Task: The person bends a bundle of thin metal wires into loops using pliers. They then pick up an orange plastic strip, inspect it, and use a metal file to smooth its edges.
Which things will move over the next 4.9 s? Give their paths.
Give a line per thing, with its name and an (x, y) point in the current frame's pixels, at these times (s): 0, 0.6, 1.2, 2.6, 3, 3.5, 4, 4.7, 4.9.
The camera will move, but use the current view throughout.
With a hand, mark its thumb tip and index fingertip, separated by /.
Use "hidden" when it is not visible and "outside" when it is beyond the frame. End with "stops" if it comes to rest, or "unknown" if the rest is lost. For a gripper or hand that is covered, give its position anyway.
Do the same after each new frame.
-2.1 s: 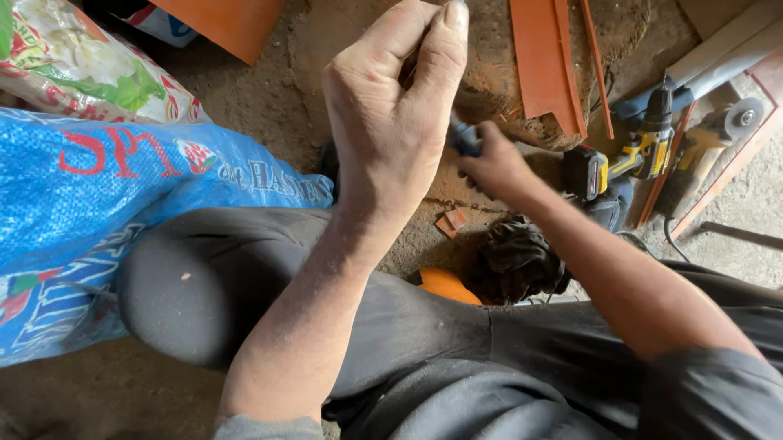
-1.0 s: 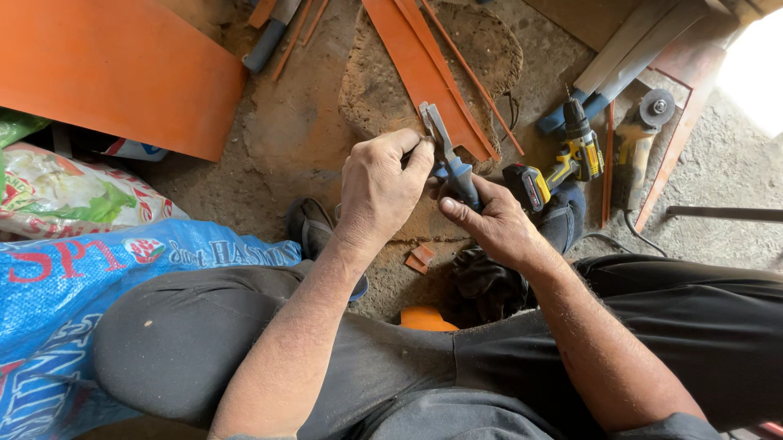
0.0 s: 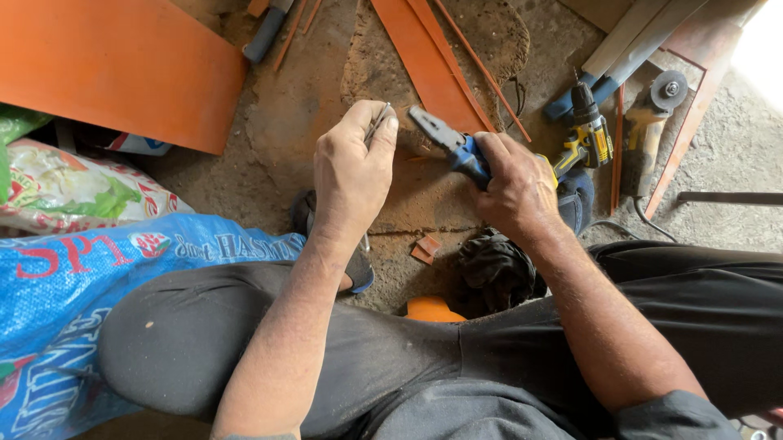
blue-handled pliers: (458, 148) (437, 166) (441, 174) (477, 149) (454, 172) (489, 145) (703, 125) (715, 107) (627, 118)
bundle of thin metal wire: (379, 122) (403, 205) (434, 217) (434, 217) (434, 217) (434, 217) (483, 198) (521, 188) (542, 201)
left hand: (393, 114)/(393, 114) (368, 129)/(399, 137) (377, 134)/(409, 145) (427, 173)/(427, 144) (434, 176)/(424, 142) (439, 169)/(439, 150) (456, 210)/(460, 200) (426, 207)/(438, 187) (430, 214)/(448, 192)
right hand: (467, 180)/(472, 147) (455, 201)/(455, 156) (445, 212)/(438, 196) (442, 182)/(445, 162) (440, 184)/(442, 157) (472, 154)/(480, 141) (653, 112)/(664, 102) (638, 111)/(659, 88) (576, 134)/(584, 111)

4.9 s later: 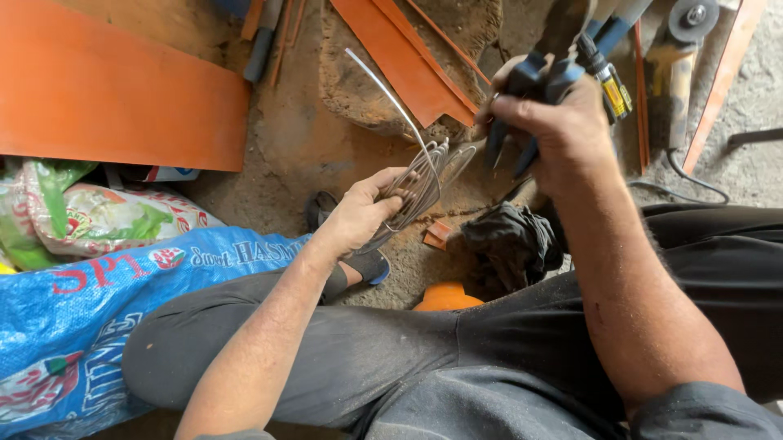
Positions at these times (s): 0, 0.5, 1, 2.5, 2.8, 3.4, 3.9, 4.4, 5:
blue-handled pliers: (544, 79) (449, 117) (507, 84) (374, 152) (376, 148) (378, 156) (382, 159) (384, 163) (378, 166)
bundle of thin metal wire: (422, 183) (344, 243) (225, 240) (96, 261) (47, 303) (61, 298) (54, 297) (101, 276) (118, 274)
left hand: (402, 202)/(418, 177) (390, 192)/(392, 183) (295, 182)/(299, 179) (299, 194)/(311, 190) (322, 201)/(333, 198) (332, 202)/(340, 203) (336, 203)/(343, 195) (336, 207)/(346, 210) (333, 211)/(341, 229)
right hand: (496, 105)/(502, 80) (422, 153)/(419, 136) (457, 115)/(462, 91) (345, 180)/(347, 162) (346, 173)/(350, 154) (344, 188)/(350, 163) (344, 197)/(350, 169) (348, 205)/(355, 173) (347, 208)/(349, 180)

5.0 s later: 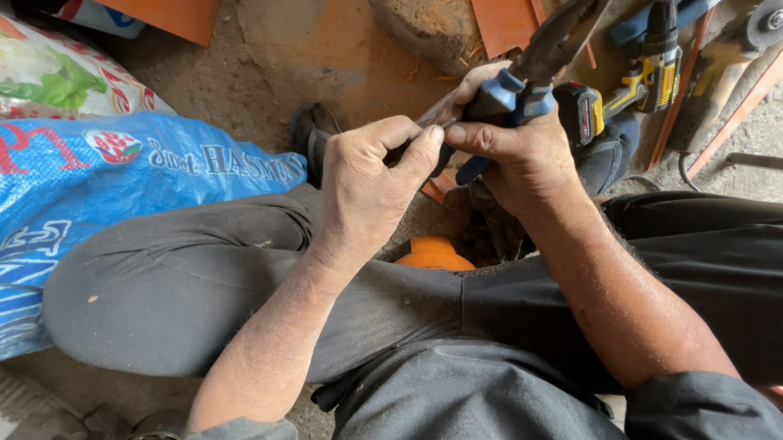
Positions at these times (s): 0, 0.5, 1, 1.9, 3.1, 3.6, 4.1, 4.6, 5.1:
blue-handled pliers: (520, 89) (407, 101) (406, 106) (414, 101) (419, 126) (416, 131) (415, 94) (390, 87) (373, 93)
bundle of thin metal wire: (437, 114) (268, 42) (290, 35) (380, 67) (293, 41) (316, 93) (313, 54) (359, 111) (349, 68)
left hand: (439, 132)/(433, 157) (259, 51)/(265, 108) (285, 37)/(294, 85) (381, 73)/(370, 106) (276, 39)/(277, 87) (279, 46)/(280, 90) (296, 55)/(310, 83) (322, 67)/(338, 90) (329, 66)/(342, 94)
right hand: (451, 133)/(466, 97) (406, 125)/(411, 114) (405, 128)/(416, 113) (408, 155)/(406, 144) (420, 149)/(428, 139) (422, 151)/(421, 145) (417, 132)/(416, 120) (389, 144)/(378, 126) (378, 155)/(381, 141)

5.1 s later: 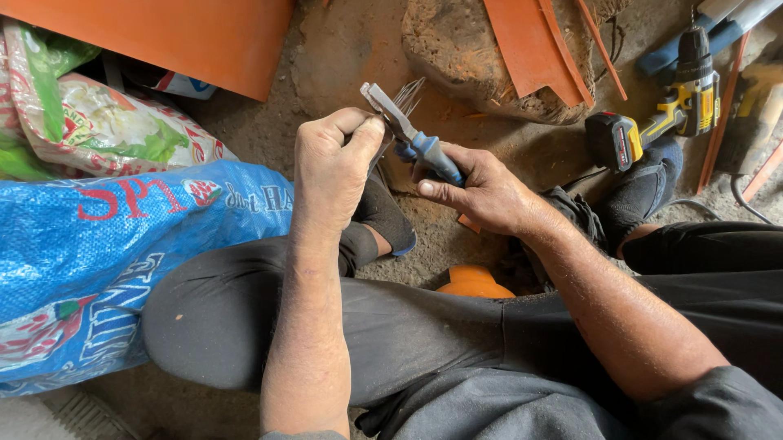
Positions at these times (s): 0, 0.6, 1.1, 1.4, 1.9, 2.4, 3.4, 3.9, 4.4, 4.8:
blue-handled pliers: (412, 138) (417, 148) (433, 132) (453, 156) (445, 158) (443, 165) (434, 156) (445, 160) (450, 169) (438, 146)
bundle of thin metal wire: (394, 120) (399, 141) (379, 142) (349, 116) (361, 148) (357, 137) (367, 121) (371, 129) (389, 179) (361, 141)
left hand: (378, 119)/(387, 141) (383, 127)/(393, 132) (367, 118)/(367, 132) (330, 99)/(331, 111) (321, 97)/(330, 106) (331, 96)/(340, 105) (351, 113)/(359, 116) (351, 104)/(360, 109) (333, 109)/(341, 120) (351, 87)/(361, 89)
right hand: (417, 190)/(418, 178) (420, 190)/(434, 178) (428, 170)/(432, 164) (454, 179)/(463, 172) (449, 183)/(456, 173) (444, 180)/(450, 186) (455, 196)/(444, 187) (445, 180)/(442, 176) (447, 182)/(449, 182) (452, 183)/(441, 172)

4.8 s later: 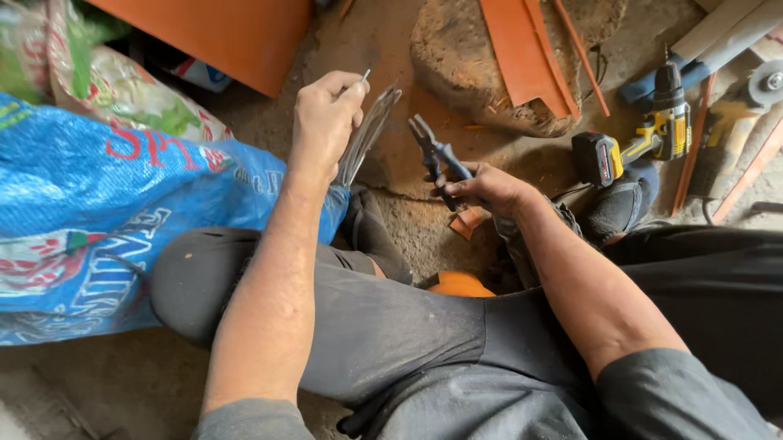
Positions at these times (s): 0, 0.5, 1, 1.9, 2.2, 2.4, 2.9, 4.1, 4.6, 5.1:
blue-handled pliers: (437, 154) (422, 130) (421, 110) (406, 123) (410, 124) (405, 128) (438, 174) (415, 139) (401, 113) (399, 115)
bundle of thin metal wire: (368, 134) (369, 146) (379, 137) (382, 142) (390, 127) (384, 137) (362, 121) (371, 115) (368, 152) (375, 121)
left hand: (363, 84)/(371, 87) (368, 102)/(375, 112) (374, 96)/(379, 112) (375, 106)/(376, 119) (382, 106)/(380, 123) (378, 105)/(376, 120) (345, 88)/(346, 103) (354, 94)/(358, 102) (361, 94)/(369, 104) (366, 94)/(370, 103)
right hand: (448, 189)/(438, 179) (432, 182)/(422, 172) (423, 157)/(414, 142) (409, 167)/(410, 148) (409, 166)/(408, 141) (408, 162)/(412, 147) (445, 193)/(449, 190) (420, 169)/(404, 148) (399, 150)/(397, 130) (397, 154)/(401, 114)

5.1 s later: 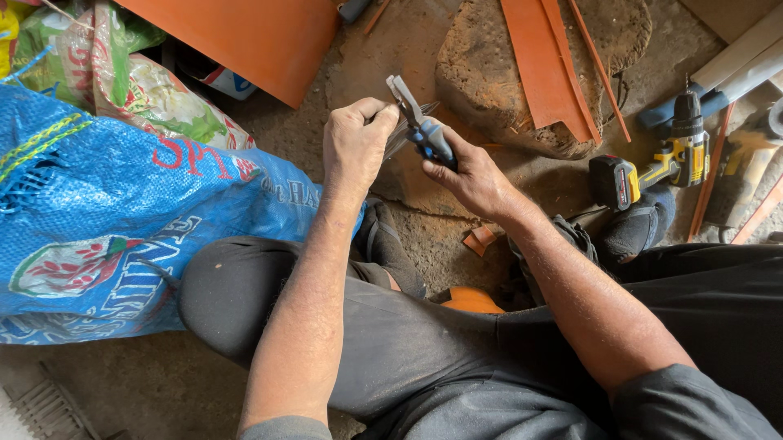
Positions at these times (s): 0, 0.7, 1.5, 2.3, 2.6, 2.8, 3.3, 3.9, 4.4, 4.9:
blue-handled pliers: (423, 128) (428, 132) (451, 184) (448, 167) (449, 141) (442, 133) (430, 132) (432, 129) (435, 143) (454, 142)
bundle of thin metal wire: (401, 134) (415, 127) (388, 132) (388, 154) (403, 128) (405, 134) (400, 161) (409, 144) (420, 150) (401, 157)
left hand: (394, 108)/(397, 116) (402, 112)/(399, 122) (375, 108)/(372, 114) (380, 116)/(386, 126) (395, 111)/(400, 120) (399, 111)/(403, 118) (404, 108)/(404, 125) (408, 113)/(406, 129) (412, 125)/(409, 138) (389, 106)/(385, 123)
right hand: (420, 167)/(425, 128) (422, 166)/(429, 153) (457, 198)/(456, 204) (458, 196)/(445, 183) (455, 182)/(435, 161) (443, 163)/(428, 153) (429, 168)/(425, 163) (427, 168)/(433, 151) (429, 177)/(439, 153) (450, 163)/(450, 147)

